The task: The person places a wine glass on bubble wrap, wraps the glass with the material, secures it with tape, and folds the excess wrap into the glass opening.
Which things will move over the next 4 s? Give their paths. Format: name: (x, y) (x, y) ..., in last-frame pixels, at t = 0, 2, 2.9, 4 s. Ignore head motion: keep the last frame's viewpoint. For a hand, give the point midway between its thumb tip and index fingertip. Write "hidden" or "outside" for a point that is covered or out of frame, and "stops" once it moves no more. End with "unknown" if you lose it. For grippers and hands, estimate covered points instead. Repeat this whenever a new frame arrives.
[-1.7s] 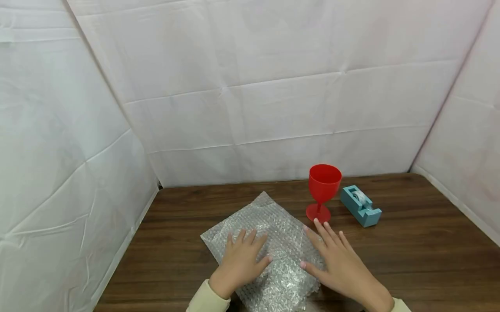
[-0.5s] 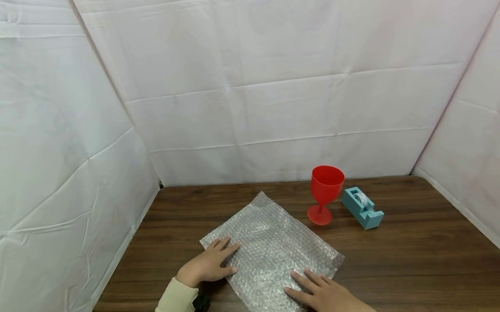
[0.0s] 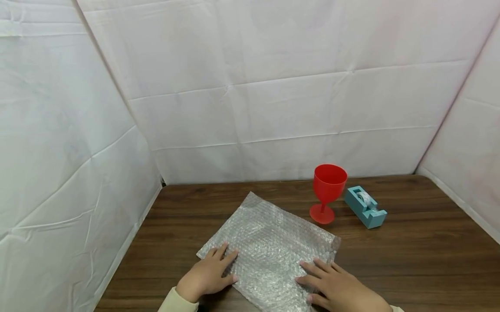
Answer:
clear bubble wrap sheet: (270, 250) (271, 248) (285, 243) (285, 243)
left hand: (241, 261) (259, 295) (294, 202) unknown
right hand: (301, 287) (314, 252) (334, 209) unknown

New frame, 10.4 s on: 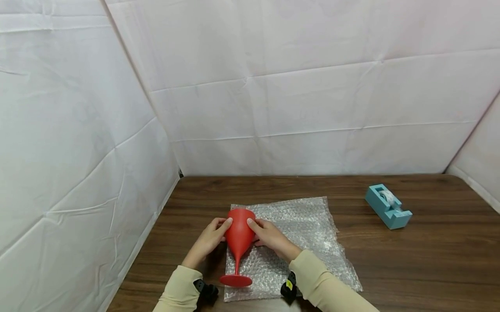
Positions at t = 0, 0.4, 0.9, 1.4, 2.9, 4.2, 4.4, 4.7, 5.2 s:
clear bubble wrap sheet: (291, 237) (291, 237) (291, 237) (291, 237) (287, 261) (284, 259) stops
red plastic wine glass: (239, 242) (240, 242) (242, 243) (245, 243) (255, 242) (261, 242) stops
left hand: (232, 218) (232, 217) (233, 217) (234, 215) (237, 215) (248, 219) stops
right hand: (251, 219) (252, 219) (255, 217) (259, 216) (271, 219) (277, 218) stops

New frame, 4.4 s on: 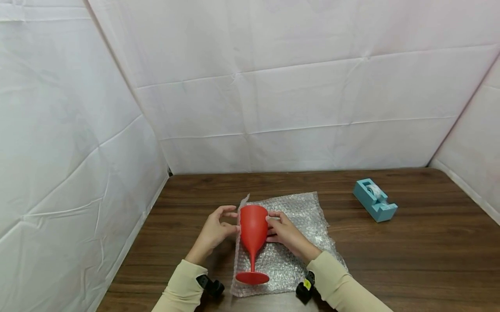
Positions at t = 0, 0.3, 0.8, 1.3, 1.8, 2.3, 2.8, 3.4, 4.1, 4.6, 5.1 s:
clear bubble wrap sheet: (277, 249) (277, 249) (278, 250) (281, 249) (285, 249) (285, 248) (285, 249) (286, 249) (288, 249) (292, 248) (296, 248)
red plastic wine glass: (253, 238) (254, 238) (257, 238) (261, 237) (264, 237) (265, 236) (265, 237) (267, 237) (271, 237) (273, 237) (275, 237)
left hand: (241, 215) (241, 216) (244, 216) (249, 215) (253, 214) (254, 213) (257, 212) (260, 212) (267, 211) (272, 210) (276, 210)
right hand: (268, 214) (268, 214) (269, 215) (274, 216) (277, 217) (277, 216) (279, 218) (282, 219) (287, 219) stops

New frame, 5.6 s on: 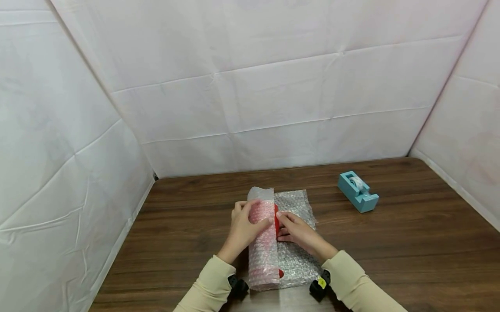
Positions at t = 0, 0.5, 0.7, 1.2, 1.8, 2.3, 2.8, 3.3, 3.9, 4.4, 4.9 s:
clear bubble wrap sheet: (273, 242) (273, 241) (273, 241) (274, 240) (275, 240) (277, 239) (281, 239) (283, 238) (286, 237) (289, 237) (291, 236)
red plastic wine glass: (266, 234) (267, 234) (267, 234) (269, 234) (271, 234) (273, 235) (276, 234) (279, 234) (282, 233) (286, 232) (288, 231)
right hand: (277, 213) (277, 213) (278, 214) (281, 212) (282, 213) (286, 214) (291, 213) (295, 212) (295, 210) (298, 210) (301, 210)

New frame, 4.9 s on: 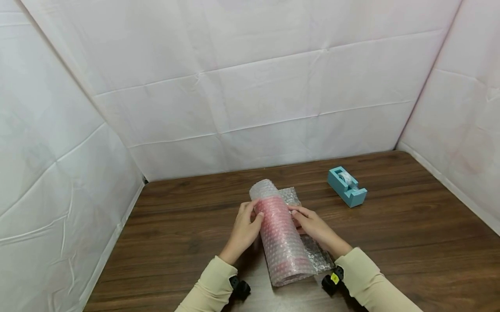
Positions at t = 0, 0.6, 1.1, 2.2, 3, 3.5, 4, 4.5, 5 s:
red plastic wine glass: (279, 229) (284, 228) (285, 228) (289, 226) (290, 227) (286, 226) (281, 224) (275, 226) (271, 229)
left hand: (264, 204) (270, 205) (273, 206) (280, 205) (280, 205) (276, 205) (267, 205) (259, 205) (255, 205)
right hand: (291, 207) (295, 209) (296, 209) (300, 212) (302, 211) (302, 214) (297, 209) (286, 208) (278, 210)

